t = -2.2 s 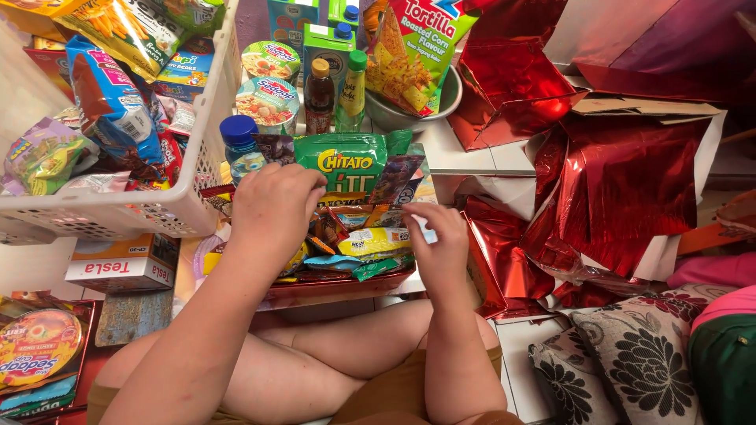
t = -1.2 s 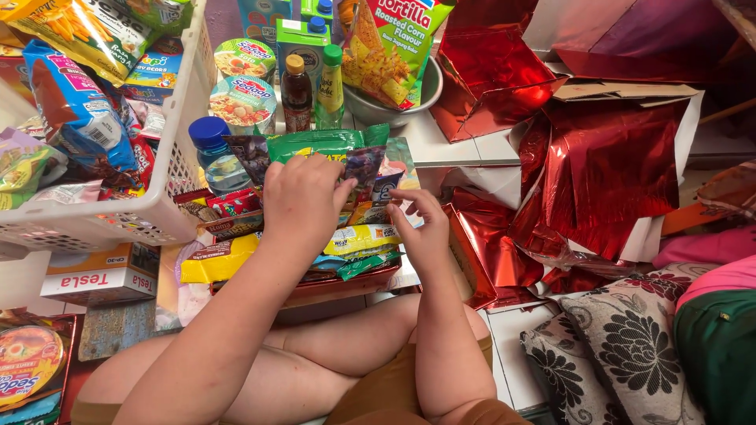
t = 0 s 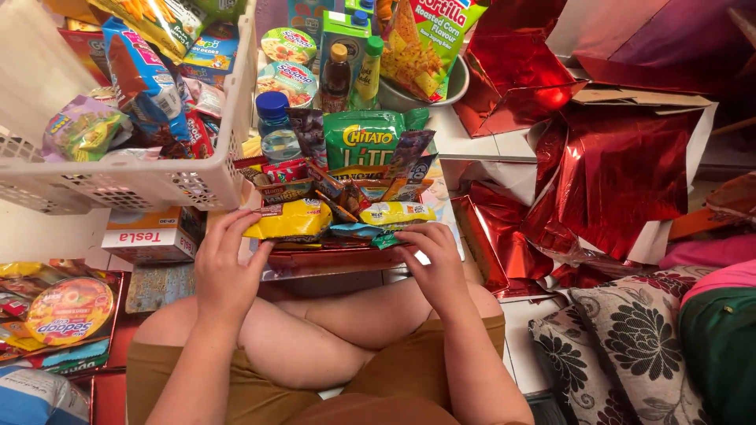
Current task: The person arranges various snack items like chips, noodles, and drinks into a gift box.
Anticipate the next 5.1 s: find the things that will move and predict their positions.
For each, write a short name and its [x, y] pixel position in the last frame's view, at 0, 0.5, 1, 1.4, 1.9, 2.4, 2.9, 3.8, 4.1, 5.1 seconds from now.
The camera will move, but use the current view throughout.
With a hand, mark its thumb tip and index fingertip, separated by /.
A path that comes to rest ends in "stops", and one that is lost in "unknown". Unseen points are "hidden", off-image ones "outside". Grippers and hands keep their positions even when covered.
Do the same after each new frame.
large yellow wafer packet: [289, 220] [290, 222] [290, 223] [301, 210] stops
brown and orange chocolate bar: [287, 190] [287, 190] [287, 190] [287, 190] [311, 191] [310, 187] [308, 184] [293, 183] [290, 185] [315, 186]
brown and orange chocolate bar: [327, 183] [327, 183] [327, 183] [327, 183] [341, 179] [345, 179] [340, 181] [340, 181] [338, 180] [327, 178]
left hand: [271, 243]/[258, 217] [267, 243]/[259, 218] [266, 247]/[257, 221] [252, 225]/[254, 199] [288, 161]/[295, 153] [284, 164]/[291, 153] [284, 164]/[292, 161] [256, 166]/[257, 152] [260, 162]/[261, 153] [304, 189]/[312, 179]
right hand: [395, 247]/[394, 234] [401, 244]/[397, 239] [402, 248]/[395, 241] [415, 231]/[406, 223] [351, 184]/[348, 169] [348, 178]/[340, 165] [331, 136]/[325, 97] [346, 167]/[340, 159] [303, 168]/[299, 163] [336, 181]/[333, 168]

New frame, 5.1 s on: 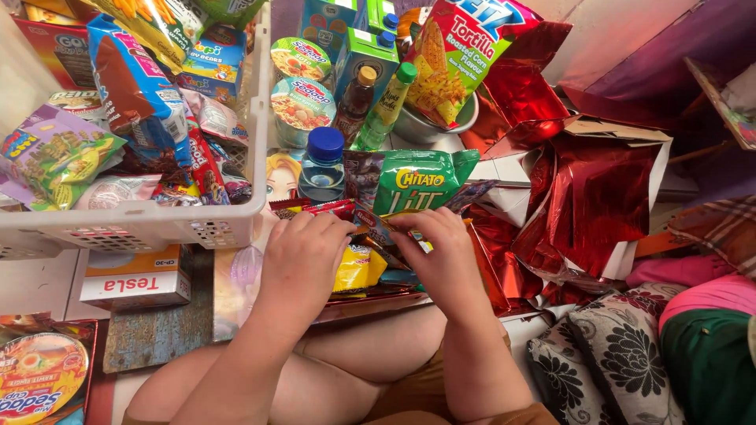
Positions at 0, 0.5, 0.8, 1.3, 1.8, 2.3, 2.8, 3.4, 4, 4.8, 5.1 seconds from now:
large yellow wafer packet: [354, 268] [354, 268] [354, 268] [354, 268] [377, 259] [371, 261] [370, 261] [372, 265] [369, 271] [357, 272] [361, 275]
small yellow and white snack packet: [432, 251] [432, 251] [432, 251] [432, 251] [432, 251] [439, 246] [455, 247] [447, 254] stops
brown and orange chocolate bar: [378, 229] [396, 231] [380, 223] stops
left hand: [347, 240]/[353, 226] [367, 241]/[382, 221] [367, 238]/[374, 225] [371, 248]/[369, 245] [382, 282]/[385, 259] [367, 282]/[371, 247] [367, 283]/[367, 254] [367, 289]/[369, 258] [349, 289]/[349, 255] [331, 286]/[327, 246] [332, 263]/[333, 236]
right hand: [390, 233]/[389, 220] [409, 246]/[412, 224] [421, 249]/[423, 240] [430, 266]/[434, 259] [442, 290]/[445, 271] [458, 257]/[456, 244] [473, 244]/[476, 223] [456, 230]/[459, 220] [427, 220]/[424, 207] [406, 269]/[412, 252] [407, 260]/[412, 257]

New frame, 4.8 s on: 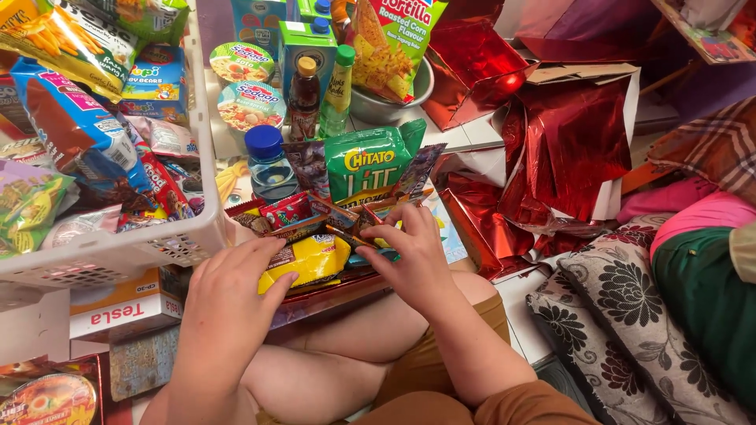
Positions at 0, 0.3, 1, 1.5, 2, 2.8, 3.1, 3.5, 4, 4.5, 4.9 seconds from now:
small yellow and white snack packet: [384, 240] [384, 240] [384, 240] [384, 240] [384, 240] [384, 240] [384, 240] [399, 229] [400, 230] [390, 235] [390, 235]
left hand: [288, 280]/[279, 243] [282, 257]/[278, 231] [273, 242]/[276, 232] [286, 277]/[281, 259] [299, 300]/[294, 297] [364, 262]/[370, 263] [358, 259]/[366, 262] [371, 260]/[368, 258] [368, 267]/[367, 256] [361, 256]/[350, 215] [360, 261]/[321, 200]
right hand: [363, 251]/[365, 234] [364, 242]/[368, 238] [354, 244]/[360, 234] [379, 262]/[374, 255] [381, 269]/[382, 263] [407, 273]/[409, 249] [407, 255]/[410, 250] [409, 242]/[409, 229] [401, 236]/[402, 217] [376, 235]/[380, 221] [382, 212]/[377, 192]

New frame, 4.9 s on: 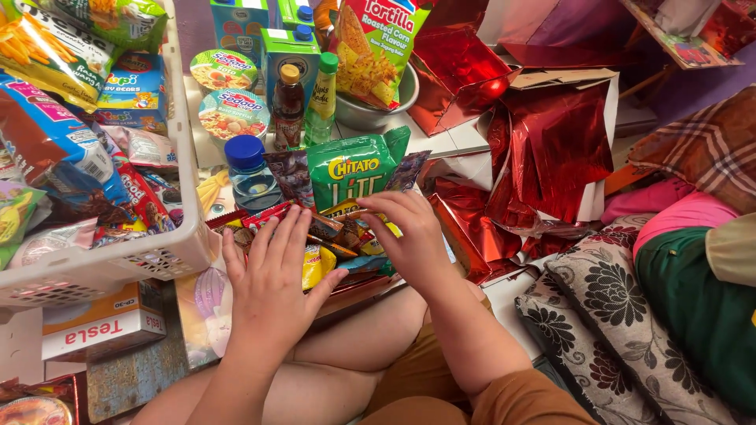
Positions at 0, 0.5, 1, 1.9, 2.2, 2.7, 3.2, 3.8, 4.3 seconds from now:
large yellow wafer packet: [314, 266] [314, 266] [314, 266] [314, 266] [314, 266] [314, 266] [314, 266] [283, 279] [282, 277]
left hand: [344, 271]/[302, 211] [342, 270]/[301, 214] [332, 262]/[295, 213] [252, 257]/[257, 244] [243, 258]/[251, 248] [257, 247]/[243, 224] [241, 290]/[228, 272] [258, 308]/[255, 275] [258, 308]/[256, 275]
right hand: [365, 221]/[359, 201] [329, 200]/[329, 198] [332, 218]/[331, 210] [333, 239]/[333, 234] [332, 239]/[335, 232] [333, 246]/[334, 241] [339, 266]/[340, 253] [348, 259]/[347, 253] [369, 273]/[366, 255]

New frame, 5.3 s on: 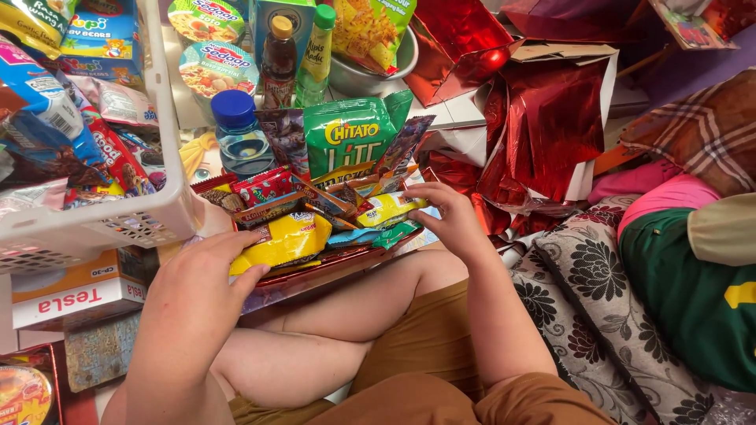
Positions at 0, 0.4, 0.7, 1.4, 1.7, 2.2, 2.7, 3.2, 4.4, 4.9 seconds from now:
large yellow wafer packet: [285, 241] [287, 241] [287, 241] [289, 243] [290, 242] [292, 245] [291, 248] [328, 299] stops
left hand: [257, 274]/[255, 238] [259, 273]/[256, 238] [258, 274]/[255, 240] [259, 276]/[256, 242] [260, 276]/[259, 240] [263, 278]/[258, 242] [258, 277]/[250, 240] [305, 235]/[301, 209] [361, 164]/[361, 153] [341, 165]/[344, 165]
right hand: [412, 218]/[405, 197] [419, 204]/[420, 202] [422, 203]/[421, 202] [405, 188]/[406, 180] [389, 191]/[389, 177] [392, 180]/[403, 173] [421, 160]/[429, 132] [409, 150]/[411, 136] [426, 158]/[444, 137] [393, 183]/[393, 165]

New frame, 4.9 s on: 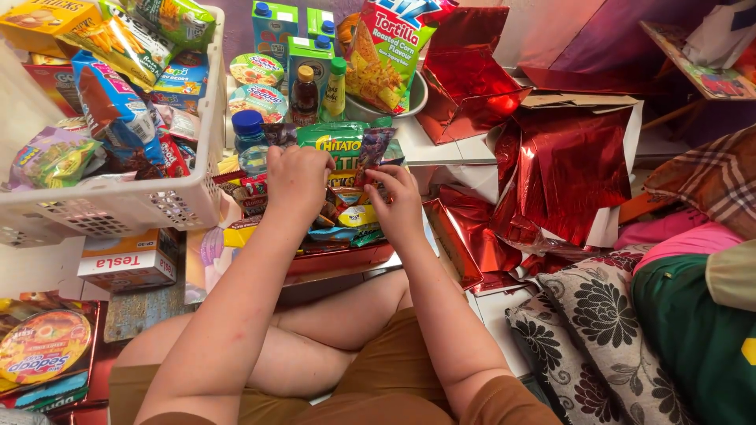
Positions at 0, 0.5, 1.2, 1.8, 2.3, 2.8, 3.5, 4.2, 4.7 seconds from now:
left hand: [328, 169]/[330, 169] [254, 230]/[245, 216] [235, 266]/[217, 213] [247, 205]/[226, 180] [244, 203]/[231, 186] [249, 181]/[252, 180] [277, 197]/[278, 192] [262, 230]/[256, 223] [277, 221]/[273, 216]
right hand: [365, 185]/[365, 170] [376, 241]/[379, 224] [378, 245]/[375, 232] [379, 248]/[376, 234] [380, 252]/[374, 236] [377, 235]/[374, 230] [356, 199]/[345, 189] [368, 209]/[368, 204] [389, 192]/[386, 177]

